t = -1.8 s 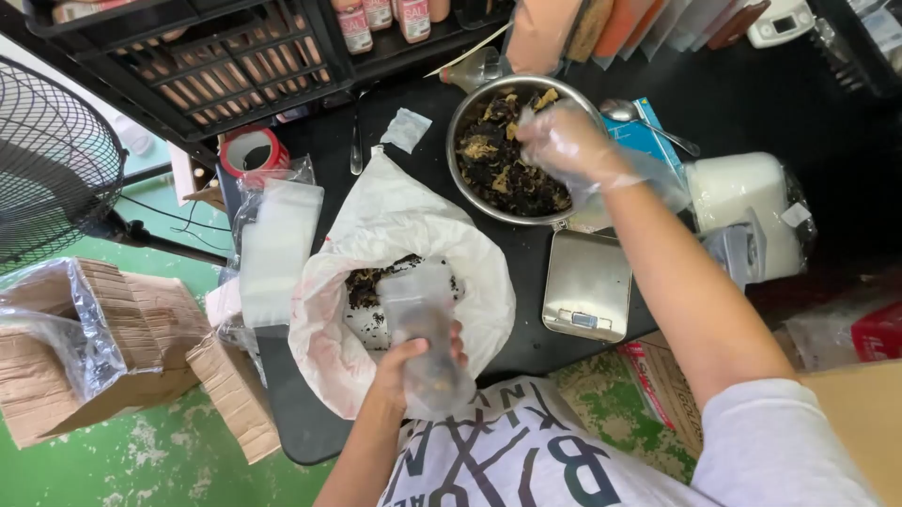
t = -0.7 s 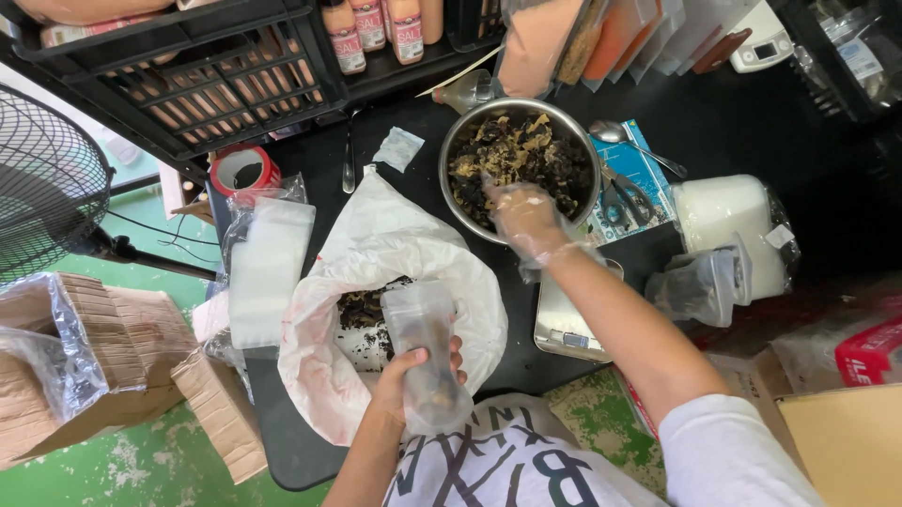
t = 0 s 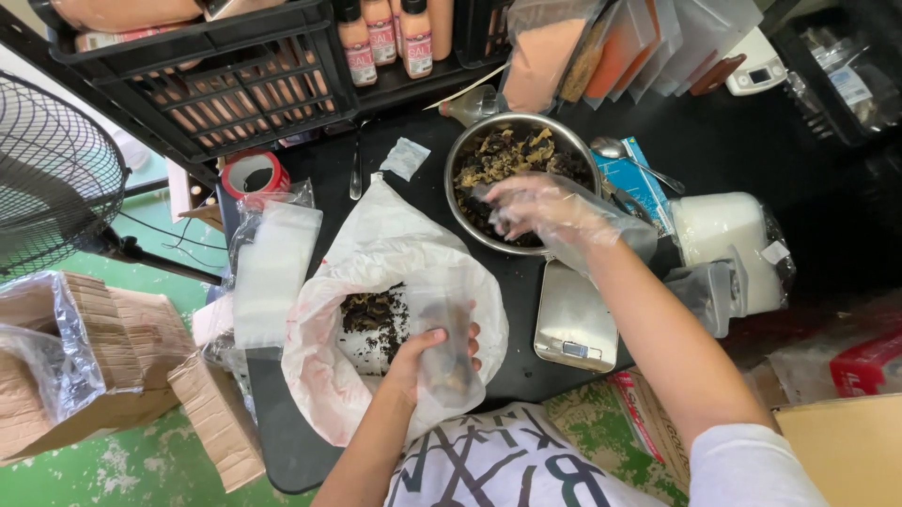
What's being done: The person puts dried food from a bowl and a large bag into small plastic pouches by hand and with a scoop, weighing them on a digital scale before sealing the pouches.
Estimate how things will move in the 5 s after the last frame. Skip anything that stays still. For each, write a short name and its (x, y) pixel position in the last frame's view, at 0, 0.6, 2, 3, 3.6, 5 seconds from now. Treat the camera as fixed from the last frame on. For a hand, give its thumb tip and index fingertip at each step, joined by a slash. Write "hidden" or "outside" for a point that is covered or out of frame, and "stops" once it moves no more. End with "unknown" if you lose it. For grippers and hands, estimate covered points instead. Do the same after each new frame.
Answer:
translucent zip pouch of dried food: (443, 345) (475, 382) (472, 389) (463, 385) (468, 389) (487, 391)
left hand: (445, 336)/(474, 307) (477, 375)/(507, 367) (455, 339)/(509, 365) (444, 335)/(500, 345) (455, 331)/(504, 341) (512, 416)/(506, 384)
right hand: (503, 216)/(486, 199) (486, 310)/(476, 305) (476, 322)/(493, 328) (476, 339)/(492, 330) (485, 348)/(482, 354) (530, 396)/(517, 385)

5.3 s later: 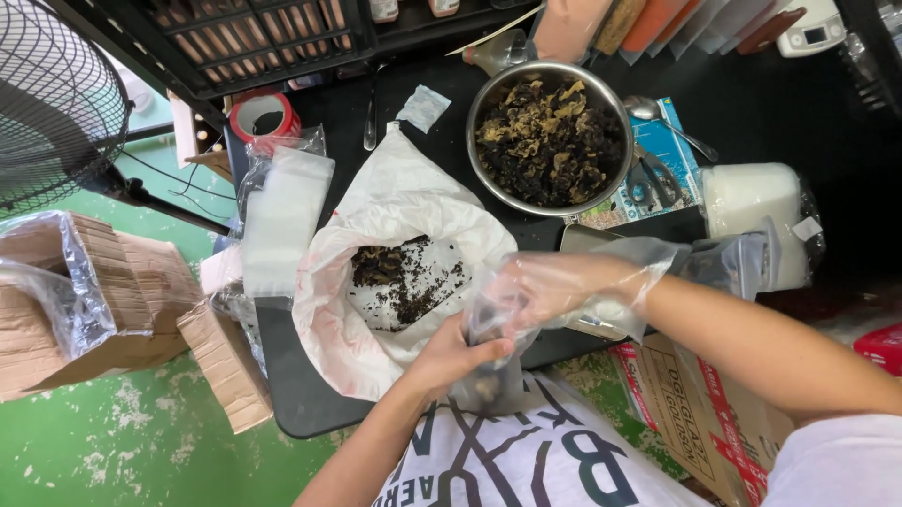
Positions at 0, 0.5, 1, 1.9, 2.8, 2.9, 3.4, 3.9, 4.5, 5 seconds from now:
translucent zip pouch of dried food: (490, 352) (459, 334) (389, 343) (467, 357) (471, 359) (471, 359) (473, 363) (477, 358) (563, 338) (649, 272)
left hand: (513, 356)/(506, 334) (469, 331)/(459, 345) (398, 336)/(397, 330) (435, 311)/(440, 321) (434, 307)/(439, 320) (435, 308)/(439, 319) (439, 309)/(445, 320) (499, 354)/(481, 323) (599, 358)/(583, 335) (607, 310)/(575, 242)
right hand: (509, 346)/(534, 319) (493, 199)/(494, 203) (409, 258)/(388, 240) (478, 315)/(495, 304) (458, 315)/(476, 304) (476, 326)/(485, 311) (456, 337)/(463, 325) (467, 298)/(472, 296) (579, 325)/(591, 313) (685, 265)/(714, 232)

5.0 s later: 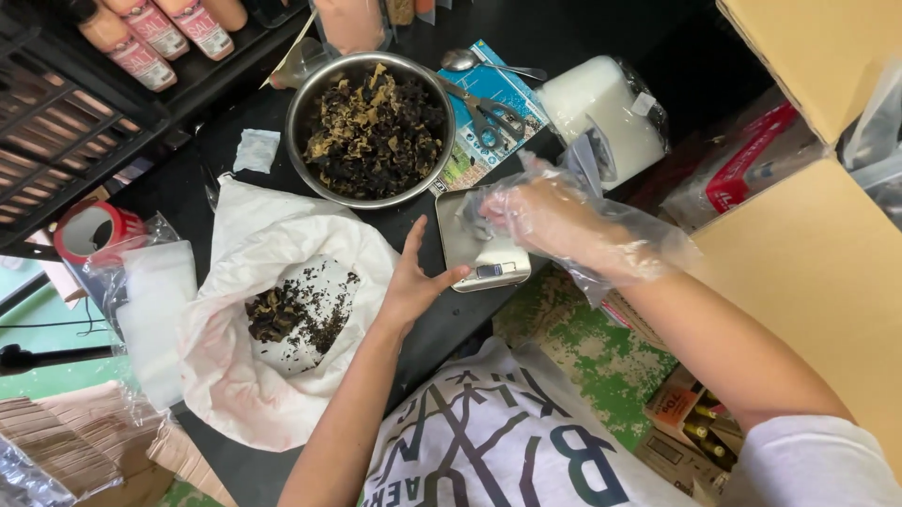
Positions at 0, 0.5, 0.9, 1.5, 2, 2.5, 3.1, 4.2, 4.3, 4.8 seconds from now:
left hand: (472, 269)/(426, 218) (483, 271)/(439, 216) (424, 273)/(407, 232) (348, 362)/(327, 334) (351, 373)/(315, 301) (375, 357)/(384, 345) (368, 379)/(389, 356) (349, 300)/(349, 290) (343, 298)/(340, 286) (341, 281)/(338, 271)
right hand: (488, 206)/(516, 158) (513, 204)/(520, 172) (496, 227)/(490, 214) (395, 348)/(359, 315) (396, 322)/(395, 346) (394, 324)/(402, 346) (391, 391)/(400, 387) (391, 348)/(381, 351) (375, 344)/(385, 296) (531, 209)/(528, 200)

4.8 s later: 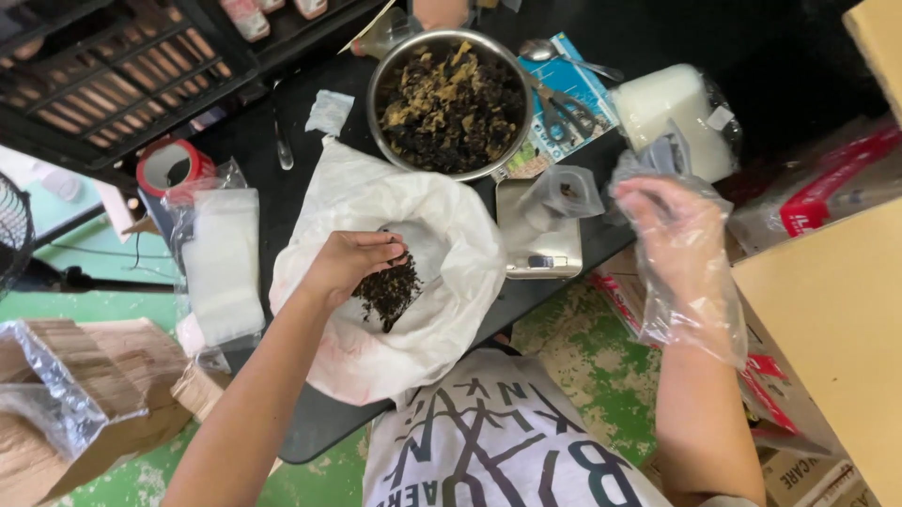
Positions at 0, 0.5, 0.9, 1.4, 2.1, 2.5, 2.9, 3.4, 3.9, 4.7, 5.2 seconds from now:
left hand: (404, 247)/(400, 238) (578, 195)/(585, 182) (566, 192)/(568, 193) (476, 233)/(473, 234) (401, 279)/(406, 277) (394, 275)/(395, 261) (384, 287)/(387, 276) (518, 195)/(515, 183) (567, 184)/(576, 184) (532, 199)/(543, 190) (573, 195)/(578, 200)
right hand: (616, 199)/(613, 191) (715, 223)/(703, 220) (745, 257)/(740, 252) (685, 248)/(674, 244) (614, 247)/(610, 239) (631, 246)/(624, 240) (665, 251)/(656, 249) (702, 251)/(692, 249) (737, 280)/(731, 268) (692, 262)/(682, 253) (664, 250)/(658, 240)

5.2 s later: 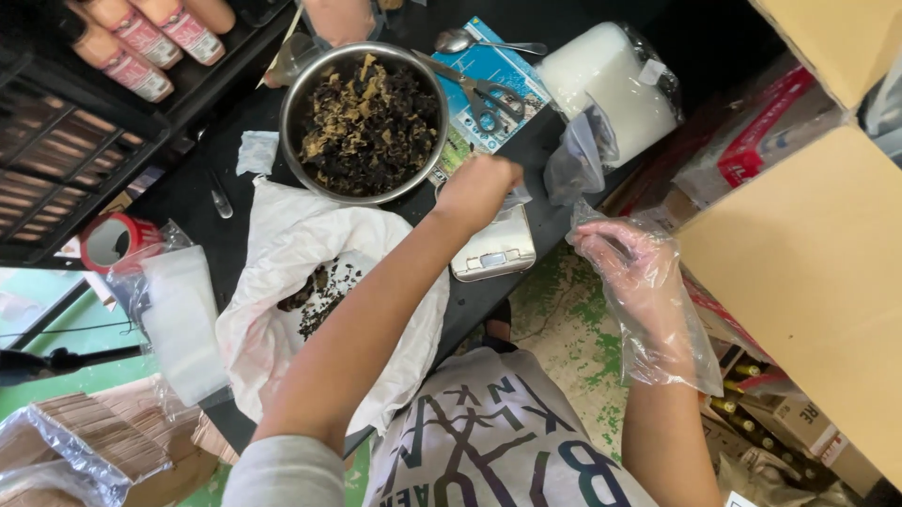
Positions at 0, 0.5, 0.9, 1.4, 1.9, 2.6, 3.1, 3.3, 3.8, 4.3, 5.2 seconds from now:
translucent zip pouch of dried food: (509, 199) (509, 199) (509, 199) (509, 199) (509, 199) (509, 199) (509, 199) (509, 199) (509, 199) (457, 324) (438, 392)
left hand: (504, 188)/(510, 192) (513, 178)/(510, 177) (439, 309)/(439, 279) (373, 307)/(369, 281) (351, 299)/(346, 285) (498, 187)/(503, 184) (492, 198)/(493, 198) (496, 200)/(503, 183) (420, 344)/(422, 307) (481, 339)/(470, 302) (463, 391)/(447, 387)
right hand: (582, 240)/(576, 230) (601, 251)/(594, 239) (553, 209)/(556, 175) (526, 238)/(530, 202) (558, 249)/(563, 217) (661, 256)/(663, 240) (625, 258)/(626, 236) (598, 250)/(601, 223) (523, 208)/(529, 179) (466, 315)/(476, 316) (431, 360)/(441, 341)

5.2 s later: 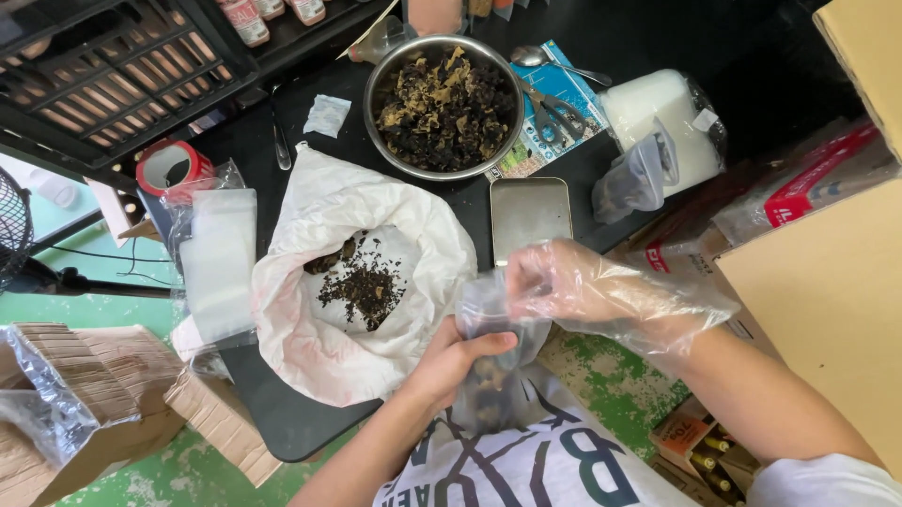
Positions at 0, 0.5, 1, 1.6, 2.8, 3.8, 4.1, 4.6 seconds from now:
translucent zip pouch of dried food: (495, 352) (509, 366) (506, 366) (497, 354) (500, 298) (582, 142) stops
left hand: (539, 341)/(514, 342) (563, 349)/(531, 329) (547, 346)/(537, 334) (535, 333)/(527, 334) (482, 247)/(475, 263) (402, 256)/(399, 236) (216, 320)/(209, 301) (240, 303)/(237, 303)
right hand: (502, 315)/(512, 301) (476, 330)/(495, 326) (475, 324)/(500, 312) (485, 322)/(523, 321) (551, 266)/(549, 267) (449, 196)/(456, 166) (350, 248)/(348, 223) (345, 264)/(342, 242)

